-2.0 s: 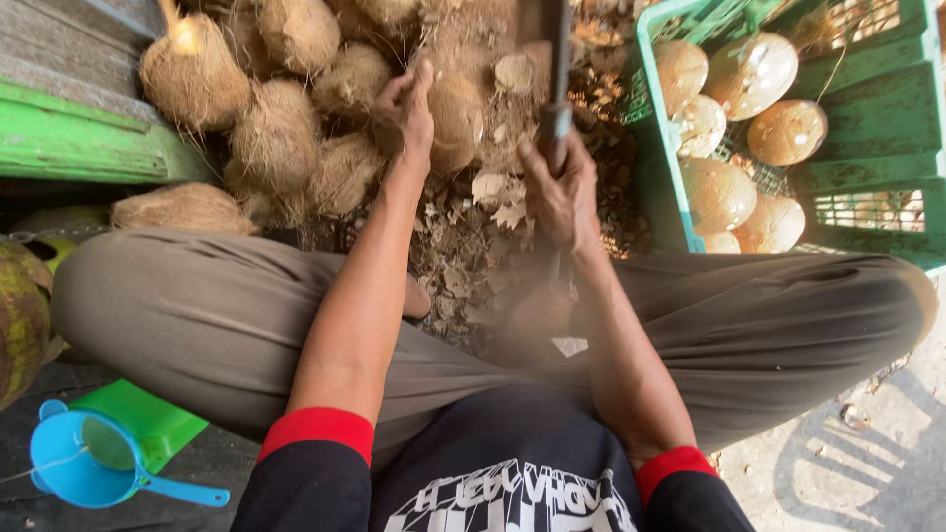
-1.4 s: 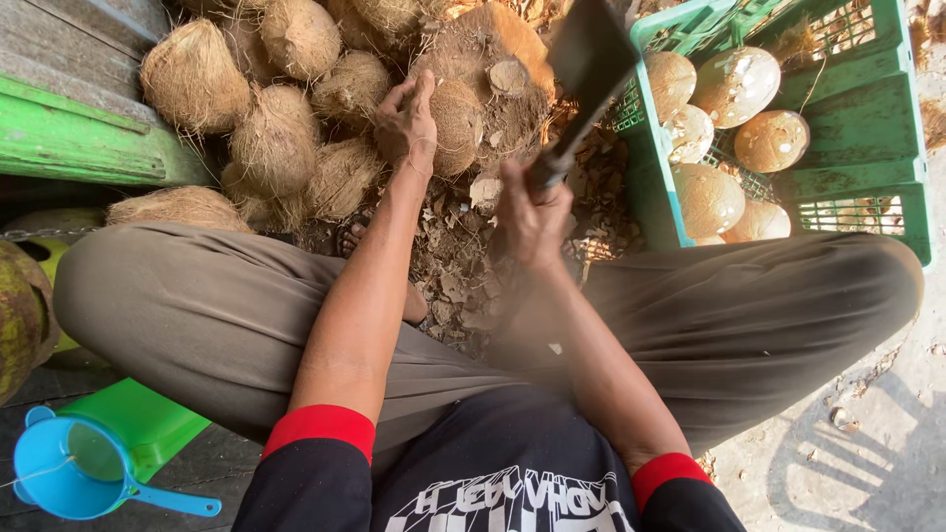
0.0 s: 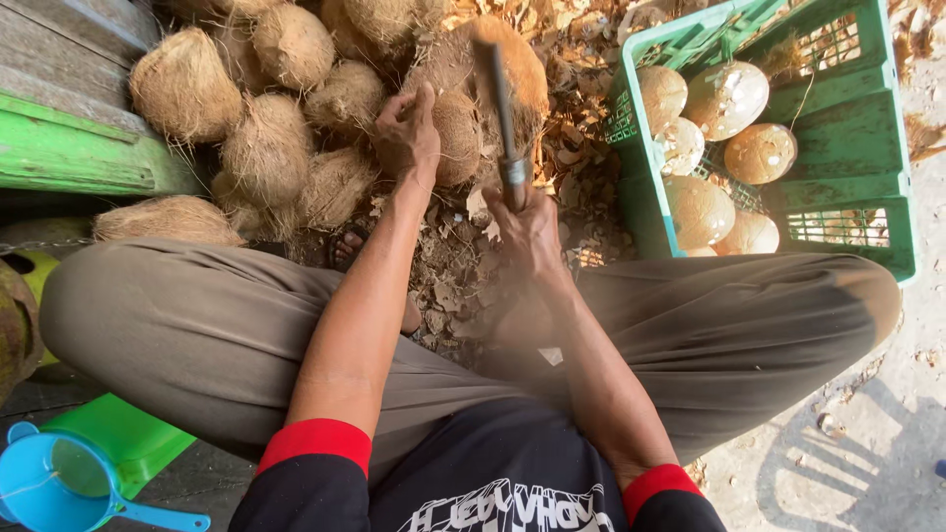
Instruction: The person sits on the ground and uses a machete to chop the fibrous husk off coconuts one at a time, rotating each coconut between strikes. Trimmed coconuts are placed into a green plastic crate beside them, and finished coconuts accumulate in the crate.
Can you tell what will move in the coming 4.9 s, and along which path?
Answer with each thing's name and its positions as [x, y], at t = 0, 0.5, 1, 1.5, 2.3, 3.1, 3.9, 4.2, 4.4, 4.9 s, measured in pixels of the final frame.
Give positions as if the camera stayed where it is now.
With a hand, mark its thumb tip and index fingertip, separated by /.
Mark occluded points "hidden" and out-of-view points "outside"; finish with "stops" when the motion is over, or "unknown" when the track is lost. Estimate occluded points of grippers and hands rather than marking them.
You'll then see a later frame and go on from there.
dark-bladed machete: [504, 126] [484, 140] [491, 141] [519, 104] [481, 142] [534, 109] [518, 113] [481, 137] [486, 143] [538, 88]
partly trimmed brown coconut: [445, 137] [440, 137] [429, 145] [436, 142] [439, 145] [437, 139] [438, 143] [431, 144] [427, 143] [440, 139]
left hand: [419, 78]/[420, 102] [425, 78]/[422, 92] [418, 103]/[407, 118] [410, 70]/[411, 96] [422, 80]/[405, 90] [413, 73]/[406, 92] [407, 87]/[406, 106] [418, 88]/[402, 92] [423, 109]/[382, 106] [425, 83]/[412, 91]
right hand: [492, 189]/[500, 209] [489, 199]/[498, 217] [480, 209]/[496, 226] [496, 193]/[507, 214] [481, 203]/[495, 223] [490, 178]/[504, 207] [483, 185]/[494, 211] [478, 204]/[485, 210] [483, 201]/[497, 196] [512, 174]/[520, 186]

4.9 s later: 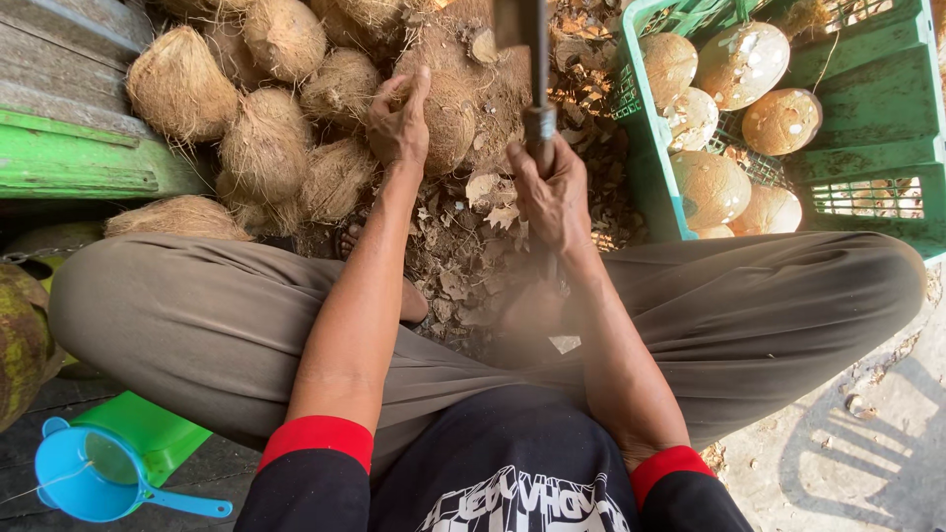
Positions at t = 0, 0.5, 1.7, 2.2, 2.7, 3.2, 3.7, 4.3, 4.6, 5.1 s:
dark-bladed machete: [537, 66] [590, 66] [503, 100] [501, 122] [487, 127] [505, 109] [488, 102] [523, 80] [486, 125] [501, 102]
left hand: [421, 68]/[410, 77] [416, 70]/[412, 81] [419, 86]/[405, 88] [417, 77]/[400, 81] [429, 101]/[403, 77] [423, 62]/[414, 70] [417, 58]/[414, 62] [425, 59]/[416, 71] [412, 76]/[404, 78] [435, 91]/[410, 90]
right hand: [513, 159]/[522, 171] [513, 154]/[524, 187] [492, 168]/[504, 187] [491, 190]/[507, 204] [483, 193]/[500, 199] [487, 170]/[494, 180] [481, 174]/[487, 185] [496, 166]/[507, 186] [478, 194]/[483, 202] [491, 179]/[501, 197]

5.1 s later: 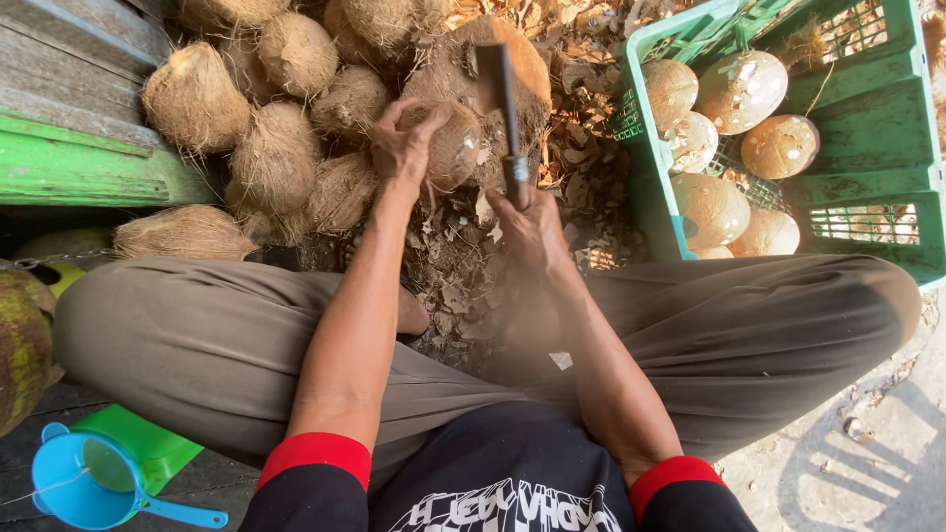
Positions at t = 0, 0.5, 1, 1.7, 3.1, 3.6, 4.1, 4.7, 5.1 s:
dark-bladed machete: [507, 121] [552, 94] [578, 90] [521, 131] [520, 97] [515, 103] [497, 148] [507, 134] [486, 133]
left hand: [442, 109]/[418, 106] [422, 93]/[423, 109] [420, 83]/[422, 105] [432, 89]/[420, 105] [427, 83]/[418, 101] [434, 95]/[421, 117] [433, 95]/[399, 101] [433, 104]/[407, 93] [407, 96]/[406, 110]
right hand: [495, 195]/[505, 214] [509, 190]/[512, 210] [507, 176]/[518, 204] [500, 196]/[506, 209] [488, 191]/[496, 208] [493, 184]/[509, 209] [494, 204]/[506, 209] [497, 196]/[512, 195] [480, 201]/[489, 213]

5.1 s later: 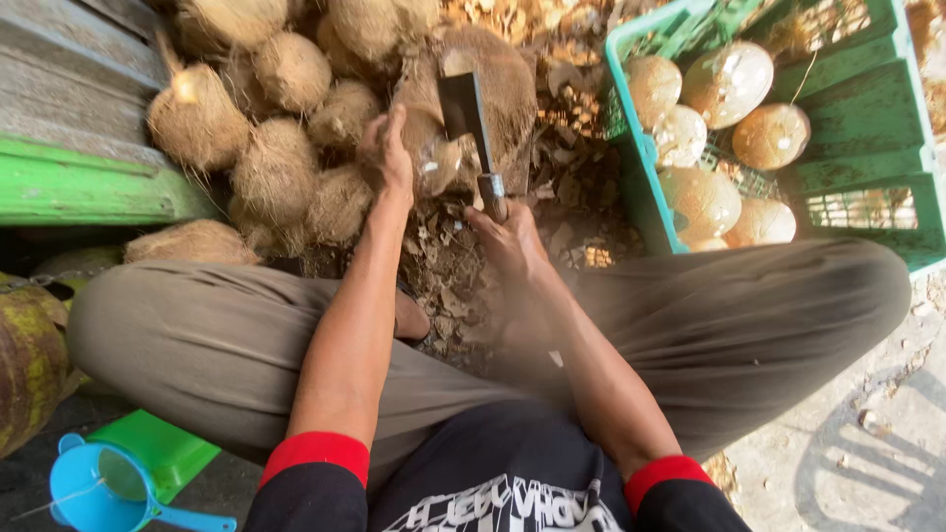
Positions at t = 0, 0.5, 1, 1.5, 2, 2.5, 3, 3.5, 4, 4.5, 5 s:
dark-bladed machete: [476, 137] [481, 130] [521, 93] [566, 85] [490, 155] [482, 153] [551, 97] [471, 138] [493, 116] [496, 149] [513, 117]
left hand: [399, 107]/[399, 120] [403, 110]/[403, 134] [406, 109]/[405, 132] [408, 104]/[400, 115] [413, 111]/[406, 132] [423, 119]/[398, 122] [409, 88]/[400, 96] [413, 91]/[397, 100] [426, 103]/[410, 115] [408, 96]/[379, 110] [405, 94]/[395, 119]
right hand: [474, 204]/[483, 216] [478, 206]/[483, 220] [492, 189]/[500, 206] [501, 183]/[510, 207] [489, 208]/[491, 215] [482, 220]/[496, 233] [495, 186]/[507, 209] [480, 194]/[493, 215] [489, 189]/[506, 212] [484, 203]/[496, 210] [487, 189]/[497, 208]

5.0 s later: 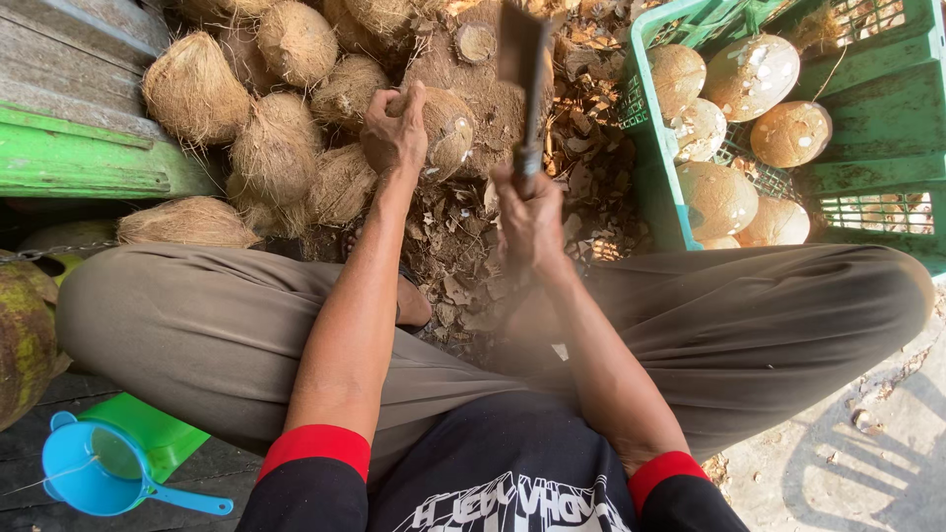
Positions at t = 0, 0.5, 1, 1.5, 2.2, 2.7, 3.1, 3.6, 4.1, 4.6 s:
dark-bladed machete: [528, 100] [477, 126] [481, 134] [516, 113] [495, 131] [485, 115] [481, 116] [492, 124] [485, 122] [540, 81]
left hand: [415, 71]/[403, 97] [416, 74]/[403, 104] [422, 74]/[407, 106] [421, 82]/[408, 107] [433, 76]/[408, 77] [417, 63]/[402, 83] [412, 66]/[402, 89] [408, 65]/[401, 89] [417, 64]/[399, 83] [424, 85]/[403, 93]
right hand: [497, 176]/[506, 196] [478, 183]/[489, 201] [489, 181]/[495, 201] [496, 180]/[506, 198] [489, 199]/[496, 209] [485, 191]/[497, 213] [477, 186]/[481, 204] [481, 182]/[497, 202] [481, 183]/[482, 200] [487, 172]/[502, 201]

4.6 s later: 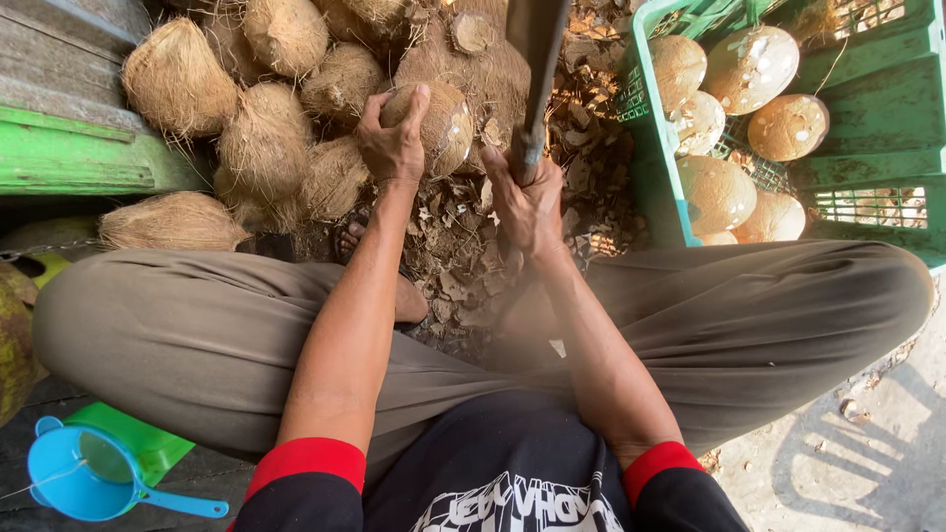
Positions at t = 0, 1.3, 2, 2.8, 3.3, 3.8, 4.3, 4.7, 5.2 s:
dark-bladed machete: [538, 74] [509, 100] [544, 75] [486, 129] [490, 119] [513, 85] [538, 86] [516, 95] [487, 125]
left hand: [419, 77]/[397, 85] [404, 61]/[391, 77] [413, 72]/[396, 87] [430, 90]/[393, 96] [412, 71]/[395, 81] [413, 76]/[402, 85] [410, 83]/[391, 88] [413, 86]/[392, 93] [405, 83]/[388, 89]
right hand: [484, 168]/[499, 197] [484, 178]/[497, 198] [493, 164]/[504, 192] [479, 192]/[487, 203] [487, 190]/[501, 210] [487, 175]/[501, 204] [490, 171]/[509, 202] [484, 177]/[494, 201] [483, 189]/[497, 188]

